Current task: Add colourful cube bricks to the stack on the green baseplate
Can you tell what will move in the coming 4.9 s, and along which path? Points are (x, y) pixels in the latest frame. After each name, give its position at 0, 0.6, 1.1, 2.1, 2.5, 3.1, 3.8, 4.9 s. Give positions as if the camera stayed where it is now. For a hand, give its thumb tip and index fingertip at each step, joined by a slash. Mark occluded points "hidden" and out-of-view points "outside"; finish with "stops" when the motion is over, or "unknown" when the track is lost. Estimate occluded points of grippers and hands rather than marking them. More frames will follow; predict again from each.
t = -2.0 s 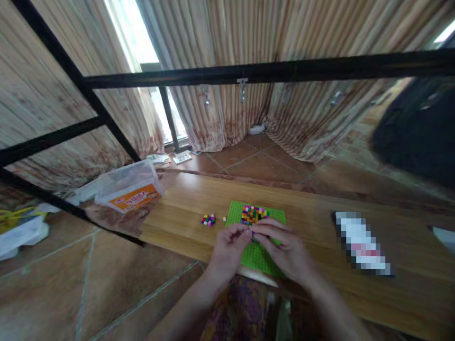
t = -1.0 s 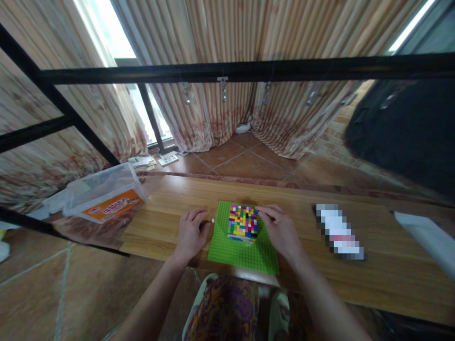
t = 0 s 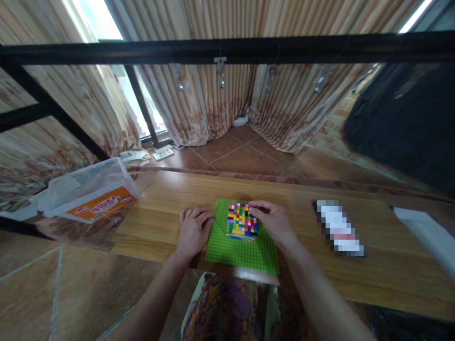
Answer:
white cube brick: hidden hidden (211, 217) (245, 220) (262, 205) (251, 204) (249, 208) hidden
left hand: (212, 219)/(214, 217) (206, 218)/(210, 217) (212, 220)/(211, 211) (245, 222)/(241, 207) (235, 202)/(238, 197) (248, 204)/(252, 209) (249, 205)/(252, 209) (195, 232)/(197, 228)
right hand: (249, 209)/(248, 206) (250, 207)/(246, 204) (263, 202)/(257, 201) (251, 222)/(244, 223) (265, 206)/(259, 205) (254, 205)/(248, 206) (253, 206)/(246, 207) (263, 215)/(258, 212)

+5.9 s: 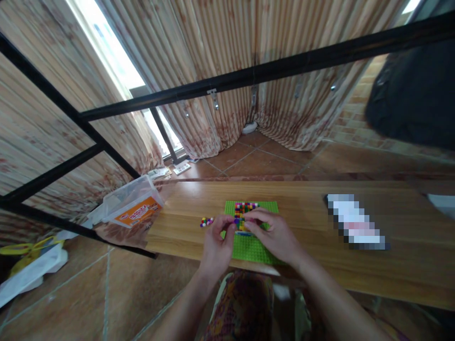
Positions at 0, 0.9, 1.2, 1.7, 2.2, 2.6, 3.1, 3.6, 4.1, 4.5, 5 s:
purple cube brick: (237, 221) (268, 203) (260, 204) (259, 204) (258, 205) hidden hidden hidden hidden hidden hidden
pink cube brick: hidden hidden hidden hidden hidden hidden (221, 228) (237, 224) (249, 218) (261, 209) (256, 208)
left hand: (234, 226)/(236, 223) (216, 225)/(218, 221) (220, 231)/(223, 227) (223, 231)/(227, 228) (223, 232)/(226, 228) (222, 231)/(226, 229) (222, 232)/(223, 226) (239, 227)/(233, 218) (239, 225)/(235, 217) (217, 226)/(211, 213) (218, 225)/(222, 222)
right hand: (247, 223)/(241, 221) (271, 203)/(264, 203) (263, 204)/(258, 205) (261, 204)/(256, 206) (259, 205)/(253, 208) (259, 207)/(253, 206) (258, 208)/(252, 209) (244, 226)/(238, 231) (252, 219)/(247, 220) (263, 209)/(260, 211) (257, 208)/(257, 210)

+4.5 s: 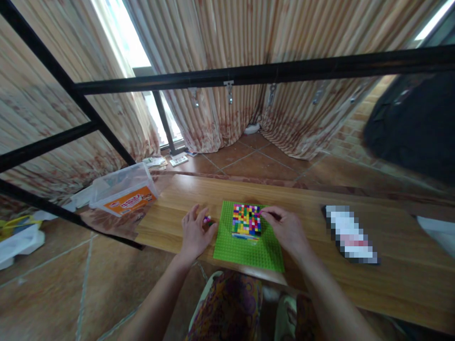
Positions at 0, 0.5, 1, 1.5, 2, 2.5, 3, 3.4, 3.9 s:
left hand: (213, 224)/(208, 211) (214, 223)/(219, 221) (214, 224)/(219, 222) (214, 224)/(219, 222) (214, 224)/(219, 223) (217, 226)/(222, 225) (215, 228)/(223, 228) (213, 219)/(216, 217) (242, 219)/(239, 208)
right hand: (264, 212)/(259, 214) (257, 211)/(257, 213) (258, 211)/(257, 214) (261, 206)/(261, 212) (256, 204)/(256, 209) (254, 204)/(253, 210) (270, 200)/(263, 204) (267, 204)/(260, 207) (244, 227)/(240, 222)

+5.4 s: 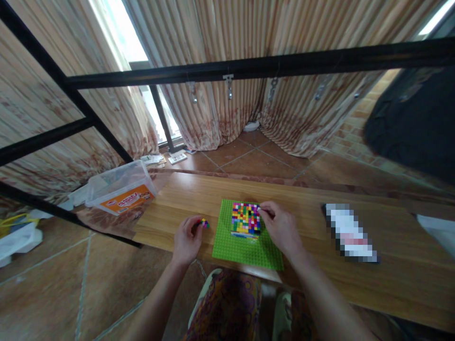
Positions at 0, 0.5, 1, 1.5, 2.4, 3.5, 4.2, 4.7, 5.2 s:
white cube brick: hidden hidden hidden hidden (237, 221) (258, 207) (257, 208) (251, 208) hidden
left hand: (202, 225)/(204, 220) (202, 226)/(204, 221) (204, 226)/(205, 221) (202, 231)/(205, 223) (238, 225)/(240, 224) (227, 213)/(231, 212) (236, 210)/(236, 208) (236, 209)/(238, 203) (236, 209)/(237, 204)
right hand: (261, 211)/(257, 209) (263, 207)/(259, 208) (257, 206)/(256, 208) (260, 204)/(257, 206) (243, 226)/(237, 223) (261, 211)/(255, 209) (260, 212)/(254, 210) (254, 212)/(246, 210) (238, 210)/(235, 210)

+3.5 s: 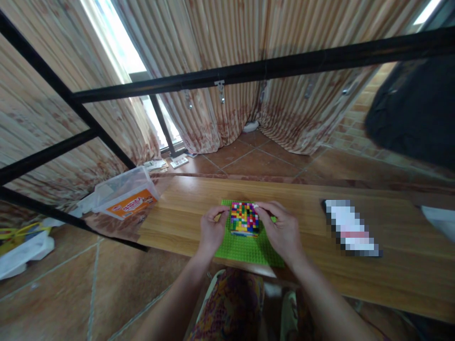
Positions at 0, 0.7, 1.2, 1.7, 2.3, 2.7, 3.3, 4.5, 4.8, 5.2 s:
bunch of colourful cube bricks: (204, 223) (204, 223) (204, 223) (204, 223) (204, 223) (204, 223) (204, 223) (208, 213) (245, 212) (266, 216)
left hand: (227, 213)/(230, 212) (235, 210)/(235, 208) (235, 208)/(237, 202) (235, 209)/(236, 203) (237, 206)/(237, 204) (238, 208)/(239, 205) (196, 230)/(202, 219) (209, 212)/(211, 212) (245, 213)/(247, 211) (260, 213)/(263, 210)
right hand: (258, 209)/(253, 208) (257, 210)/(251, 209) (252, 211)/(245, 209) (238, 209)/(235, 210) (237, 209)/(237, 211) (239, 210)/(237, 212) (246, 205)/(244, 207) (248, 211)/(245, 212) (260, 199)/(244, 198) (269, 200)/(260, 201)

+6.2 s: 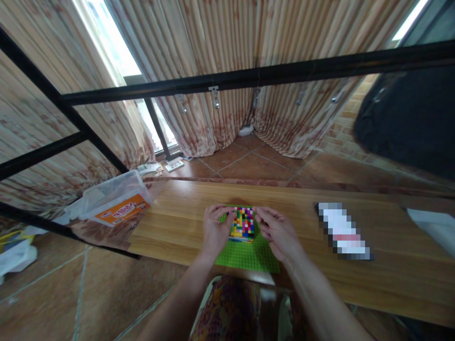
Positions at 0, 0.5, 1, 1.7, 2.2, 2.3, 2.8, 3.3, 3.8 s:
pink cube brick: hidden hidden hidden hidden hidden hidden hidden (262, 218) (237, 219)
left hand: (233, 213)/(235, 211) (234, 214)/(235, 213) (234, 215)/(233, 209) (232, 211)/(231, 203) (274, 225)/(273, 225) (271, 224)/(275, 225) (263, 212)/(267, 214) (267, 222)/(271, 224) (236, 223)/(238, 222)
right hand: (256, 207)/(254, 212) (256, 208)/(254, 212) (256, 209)/(255, 214) (281, 202)/(267, 198) (284, 198)/(264, 199) (283, 198)/(263, 200) (267, 204)/(261, 202) (269, 203)/(268, 206) (275, 206)/(275, 207)

